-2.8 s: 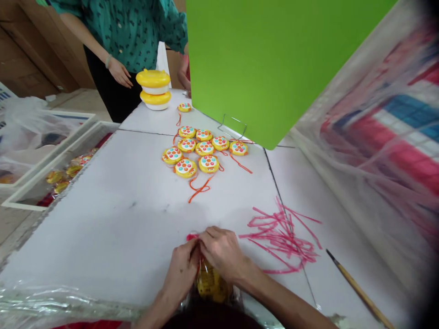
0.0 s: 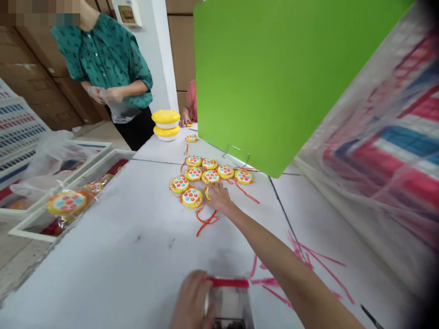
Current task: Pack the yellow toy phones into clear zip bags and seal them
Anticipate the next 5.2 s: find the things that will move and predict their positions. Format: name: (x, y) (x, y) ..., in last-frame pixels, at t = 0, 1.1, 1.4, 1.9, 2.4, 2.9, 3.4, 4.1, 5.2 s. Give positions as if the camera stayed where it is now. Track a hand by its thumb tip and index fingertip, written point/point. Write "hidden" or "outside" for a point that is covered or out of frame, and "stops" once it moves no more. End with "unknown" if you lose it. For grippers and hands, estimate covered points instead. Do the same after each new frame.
yellow toy phone: (213, 193) (243, 318) (230, 283) (228, 299) outside outside outside outside outside
clear bag with pink strip: (228, 305) (228, 305) outside outside outside outside outside outside outside
thin pink peel-off strip: hidden hidden hidden hidden hidden (208, 284) (279, 295) (249, 250) (226, 257)
left hand: (207, 301)/(208, 284) (221, 308)/(229, 295) (220, 314)/(231, 310) (197, 292)/(199, 286) (209, 287)/(215, 292) (212, 296)/(221, 300) (205, 293)/(204, 297) (207, 294)/(204, 300) (196, 311)/(184, 319)
right hand: (207, 200)/(208, 186) (255, 314)/(241, 288) (242, 290)/(234, 264) (242, 308)/(230, 277) (225, 296)/(225, 299) (223, 281)/(221, 285) (305, 312)/(310, 319) (273, 265)/(269, 260) (255, 299)/(245, 313)

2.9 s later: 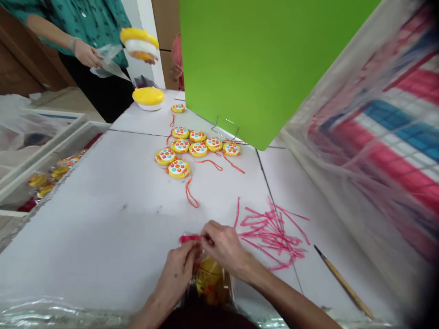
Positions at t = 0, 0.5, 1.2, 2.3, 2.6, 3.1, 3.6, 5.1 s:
yellow toy phone: (178, 169) (178, 169) (178, 169) (178, 169) (178, 169) (178, 169) (186, 192) (212, 248)
clear bag with pink strip: hidden hidden hidden hidden (199, 260) (199, 260) (199, 260) (215, 287)
thin pink peel-off strip: (194, 239) (255, 243) (232, 210) (211, 217) stops
left hand: (198, 248)/(206, 250) (191, 246)/(191, 249) (193, 246)/(191, 251) (184, 260)/(173, 266) unknown
right hand: (209, 236)/(206, 240) (274, 254)/(278, 258) (253, 221)/(250, 218) (235, 248)/(226, 258) (240, 201)/(237, 187) (178, 178)/(172, 165) (185, 202)/(181, 186) (222, 255)/(215, 232)

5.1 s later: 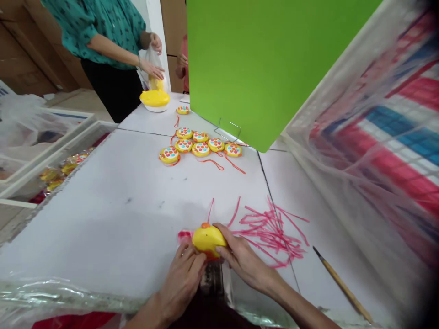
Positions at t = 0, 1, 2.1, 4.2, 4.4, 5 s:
yellow toy phone: (209, 240) (212, 272) (213, 268) hidden hidden hidden
yellow toy phone: (233, 150) (233, 150) (233, 150) (219, 188) (218, 209) (220, 246)
clear bag with pink strip: (210, 272) (209, 267) (209, 261) hidden hidden hidden
clear bag with pink strip: hidden hidden hidden (204, 246) (204, 246) (201, 272)
thin pink peel-off strip: hidden (194, 233) (241, 232) hidden hidden hidden
left hand: (202, 261)/(208, 264) (196, 239)/(203, 241) (193, 243)/(195, 244) unknown
right hand: (219, 248)/(213, 226) (204, 237)/(200, 232) (250, 234)/(244, 228) (224, 192)/(219, 181) (223, 214)/(218, 197) (230, 249)/(220, 227)

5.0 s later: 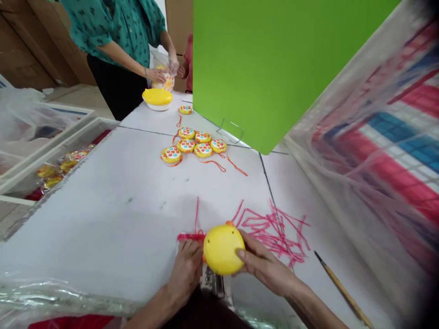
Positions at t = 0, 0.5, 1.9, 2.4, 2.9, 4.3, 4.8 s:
yellow toy phone: (224, 249) (210, 247) (209, 269) (213, 264) (215, 272) (213, 267) (216, 271)
clear bag with pink strip: (206, 277) (201, 268) (205, 261) (209, 256) (210, 269) (209, 258) (214, 266)
thin pink peel-off strip: hidden hidden (193, 231) (207, 230) (204, 229) hidden hidden
left hand: (204, 255)/(210, 255) (182, 248)/(185, 242) (192, 242)/(196, 237) (196, 239)/(200, 241) (198, 240)/(202, 240) (192, 244)/(192, 249) (191, 246)/(190, 248)
right hand: (234, 253)/(223, 230) (221, 258)/(213, 234) (199, 237)/(197, 241) (252, 218)/(246, 204) (223, 224)/(218, 224) (298, 226)/(291, 216) (238, 240)/(235, 237)

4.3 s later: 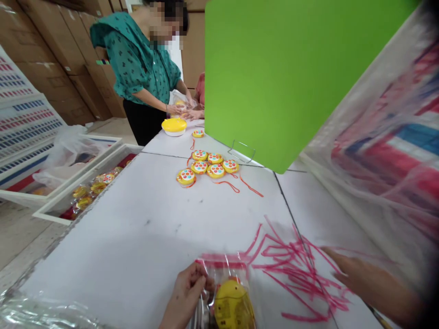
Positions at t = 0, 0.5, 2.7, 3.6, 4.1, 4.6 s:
yellow toy phone: (186, 176) (186, 176) (188, 185) (232, 237) (239, 246) (235, 256)
clear bag with pink strip: (228, 294) (229, 304) hidden hidden hidden hidden
left hand: (208, 275)/(208, 281) (208, 277)/(207, 279) (227, 276)/(232, 270) (223, 284)/(232, 275) (225, 285)/(227, 282) (226, 287)/(229, 283)
right hand: (331, 261)/(320, 248) (260, 274)/(255, 270) (190, 193)/(190, 185) (234, 241)/(234, 227) (247, 245)/(243, 226) unknown

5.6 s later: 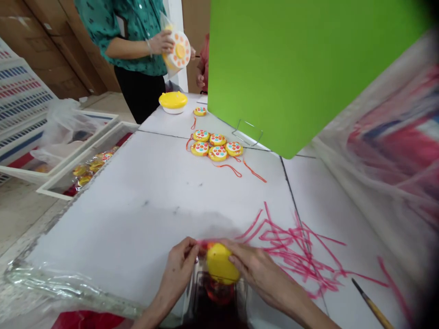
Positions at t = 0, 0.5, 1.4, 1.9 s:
yellow toy phone: (222, 262) (222, 291) (224, 278) (219, 277)
thin pink peel-off strip: hidden (204, 241) (255, 235) hidden
left hand: (202, 244)/(204, 254) (206, 248)/(213, 250) (202, 249)/(202, 254) (195, 249)/(195, 249)
right hand: (231, 259)/(220, 252) (210, 250)/(206, 249) (269, 240)/(258, 232) (236, 245)/(233, 245)

